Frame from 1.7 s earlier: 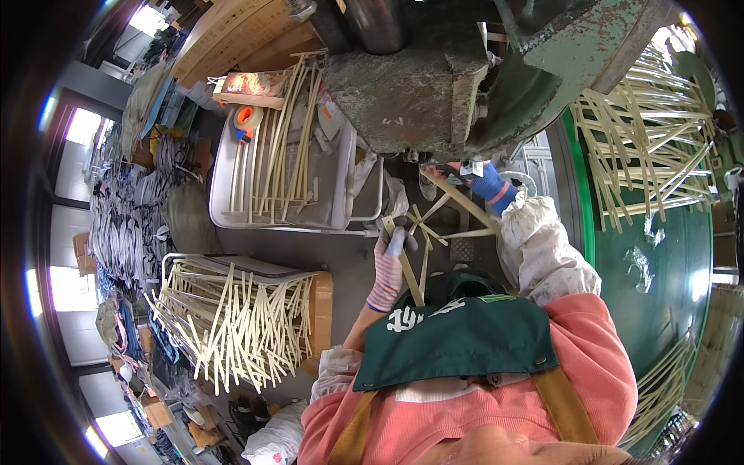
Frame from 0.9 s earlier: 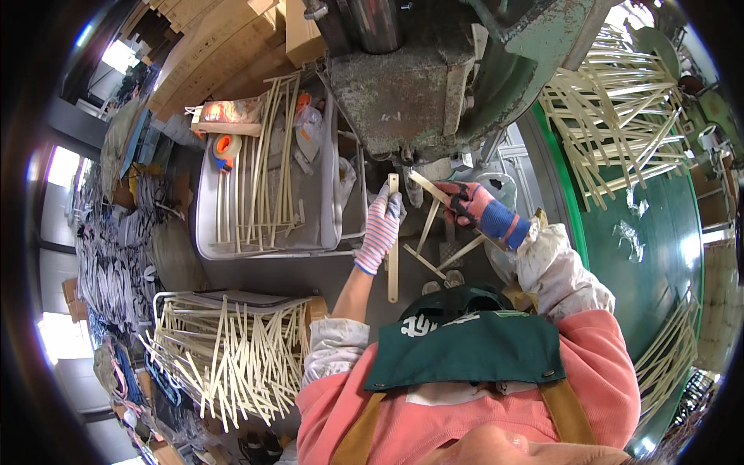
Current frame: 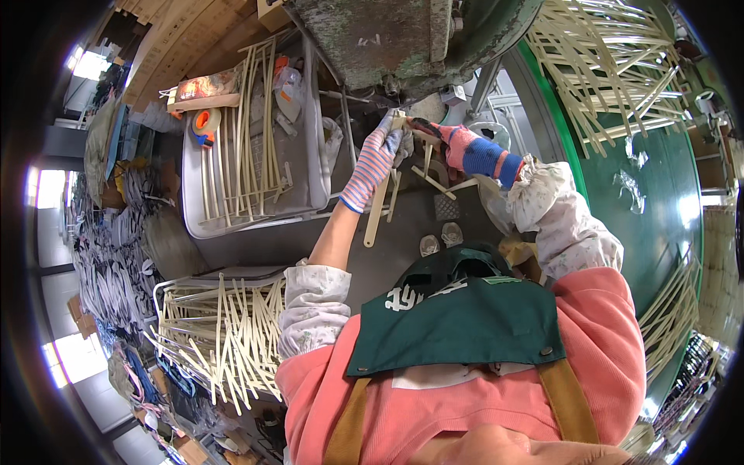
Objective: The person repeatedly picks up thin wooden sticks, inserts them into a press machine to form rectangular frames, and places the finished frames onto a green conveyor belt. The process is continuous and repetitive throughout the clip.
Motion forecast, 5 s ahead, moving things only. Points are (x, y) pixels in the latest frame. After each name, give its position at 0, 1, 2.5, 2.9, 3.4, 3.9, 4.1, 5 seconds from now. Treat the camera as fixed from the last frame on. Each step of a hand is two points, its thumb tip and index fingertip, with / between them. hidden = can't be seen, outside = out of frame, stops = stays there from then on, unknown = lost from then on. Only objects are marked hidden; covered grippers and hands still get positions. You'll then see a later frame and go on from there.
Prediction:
cream hinged ladder-like frame: (407, 157) (407, 146) (355, 251) (432, 296) (454, 209) (426, 181) (421, 188) (417, 161)
left hand: (398, 131)/(398, 112) (363, 167)/(365, 185) (227, 362)/(230, 350) (363, 326)/(361, 301) (477, 212)/(472, 225) (413, 210)/(408, 215) (390, 152)/(396, 163) (407, 124)/(404, 135)
right hand: (445, 147)/(417, 122) (469, 151)/(454, 148) (497, 151)/(487, 143) (469, 261)/(460, 257) (483, 190)/(483, 186) (490, 168)/(484, 162) (477, 175)/(474, 172) (431, 121)/(433, 118)

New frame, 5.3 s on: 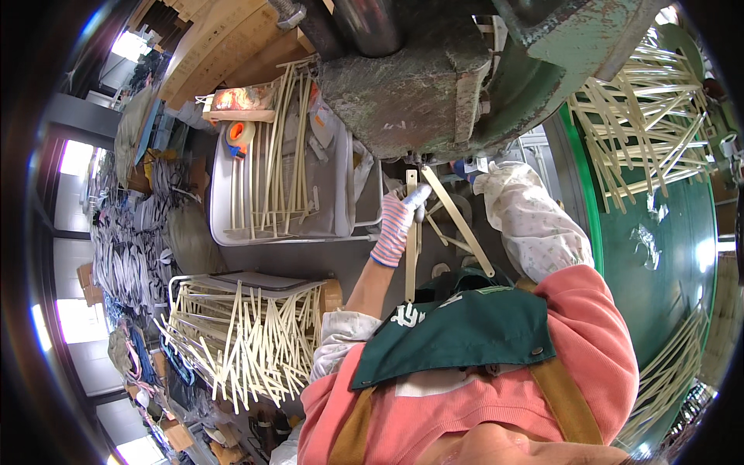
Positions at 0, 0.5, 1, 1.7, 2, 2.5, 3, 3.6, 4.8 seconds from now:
cream hinged ladder-like frame: (435, 215) (442, 213) (443, 220) (434, 213) (430, 207) (429, 202) (430, 199) (435, 208) (430, 200)
left hand: (425, 190)/(425, 198) (422, 195)/(425, 186) (424, 185)/(424, 174) (422, 179)/(427, 180) (424, 181)/(429, 180) (429, 180)/(435, 173) (431, 177)/(433, 166) (414, 226)/(420, 234) (385, 214)/(382, 229)
right hand: (453, 174)/(454, 172) (451, 170)/(445, 174) (436, 183)/(432, 174) (433, 158)/(429, 181) (430, 162)/(427, 182) (428, 163)/(433, 168) (447, 205)/(453, 171) (465, 207)/(463, 219) (488, 192)/(483, 192)

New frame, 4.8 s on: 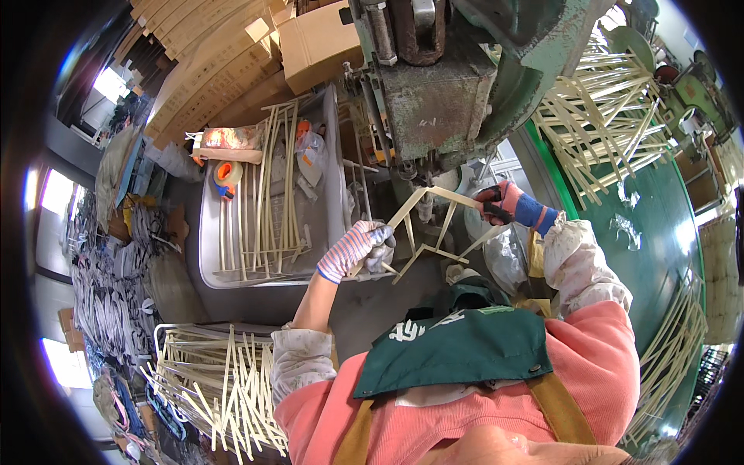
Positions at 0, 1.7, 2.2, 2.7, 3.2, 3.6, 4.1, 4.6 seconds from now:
cream hinged ladder-like frame: (430, 215) (568, 342) (604, 338) (625, 335) (590, 327) (557, 330) (539, 312) (538, 299)
left hand: (391, 231)/(389, 245) (562, 411)/(569, 378) (566, 396)/(571, 389) (507, 230)/(513, 235) (489, 216)/(485, 219) (446, 221)/(438, 236) (439, 208)/(431, 226) (441, 198)/(431, 216)
right hand: (479, 202)/(474, 204) (635, 269)/(639, 253) (633, 311)/(623, 297) unknown

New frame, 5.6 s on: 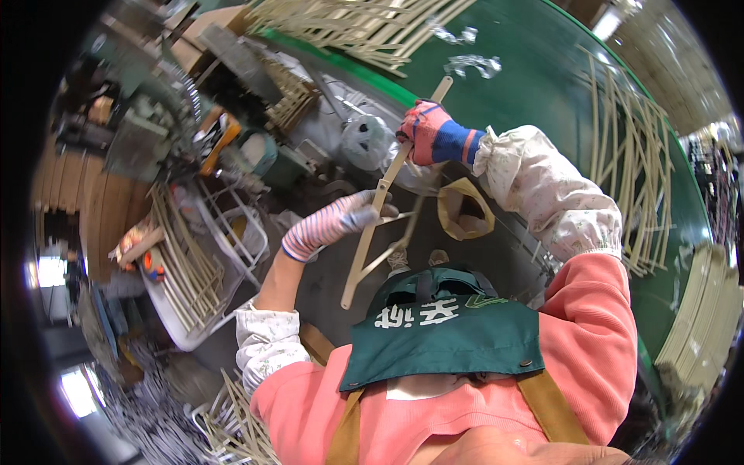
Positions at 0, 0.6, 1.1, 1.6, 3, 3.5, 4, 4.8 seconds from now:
cream hinged ladder-like frame: (389, 192) (366, 195) (395, 155) (499, 139) outside outside outside hidden
curved clear plastic scrap: (472, 65) (472, 65) (472, 65) (472, 65) hidden (448, 52) (433, 93) (613, 258)
small clear plastic scrap: (453, 35) (453, 35) (453, 35) (453, 35) hidden (467, 34) (443, 103) (631, 252)
left hand: (372, 211)/(387, 202) (307, 269)/(327, 236) (346, 212)/(313, 149) (474, 122)/(460, 118) outside outside (396, 14)/outside (613, 206)/(616, 200)
right hand: (417, 145)/(418, 138) (395, 165)/(410, 145) (411, 123)/(430, 137) (636, 181)/(649, 152) outside (455, 69)/(464, 44) (451, 116)/(451, 107) (631, 258)/(641, 258)

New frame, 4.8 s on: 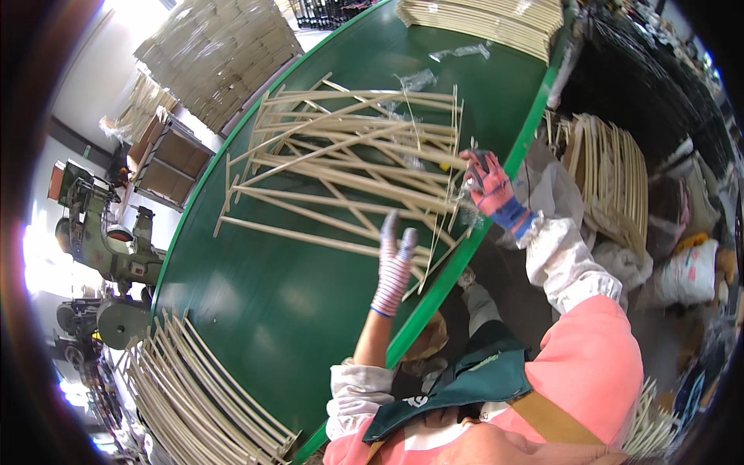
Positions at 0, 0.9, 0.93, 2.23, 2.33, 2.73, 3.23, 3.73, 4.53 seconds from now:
loose pile of cream stick frames: (343, 174) (351, 161) (353, 163) (305, 252) (306, 255) (311, 256) (318, 251) (302, 247) (302, 247)
curved clear plastic scrap: (470, 209) (450, 73) (449, 73) (346, 173) (333, 160) (358, 195) (334, 111) (496, 243) (557, 156)
small clear plastic scrap: (470, 209) (459, 75) (458, 75) (350, 173) (337, 161) (361, 195) (341, 111) (500, 245) (556, 158)
clear plastic strip: (460, 52) (481, 51) (479, 49) (368, 146) (373, 138) (392, 164) (370, 141) (522, 203) hidden
crumpled clear plastic wrap: (401, 126) (401, 126) (401, 126) (401, 126) (401, 126) (356, 209) (324, 117) (512, 230) (559, 152)
left hand: (410, 233)/(398, 216) (388, 172)/(385, 174) (388, 176)/(385, 178) (358, 293)/(345, 271) (356, 297)/(345, 274) (359, 285)/(350, 269) (357, 285)/(348, 274) (517, 202)/(501, 169) (531, 171)/(519, 141)
right hand: (468, 182)/(466, 164) (461, 65)/(460, 63) (457, 67)/(454, 65) (345, 177)/(342, 172) (344, 175)/(338, 168) (372, 210)/(352, 201) (347, 103)/(343, 103) (497, 195)/(489, 193) (554, 150)/(557, 149)

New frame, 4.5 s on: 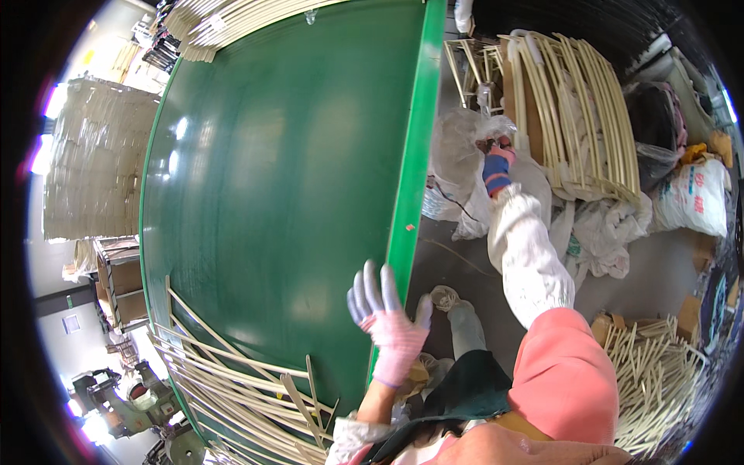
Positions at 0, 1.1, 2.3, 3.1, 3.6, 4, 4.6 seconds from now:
cream stick frame pair: (239, 364) (239, 364) (220, 411) (116, 335) (130, 316) (282, 408) outside
loose pile of cream stick frames: (238, 389) (238, 389) (271, 391) (260, 408) (257, 427) stops
left hand: (425, 298)/(388, 265) outside (327, 456)/(329, 452) outside outside outside outside
right hand: (484, 144)/(489, 137) (331, 434)/(312, 425) outside unknown

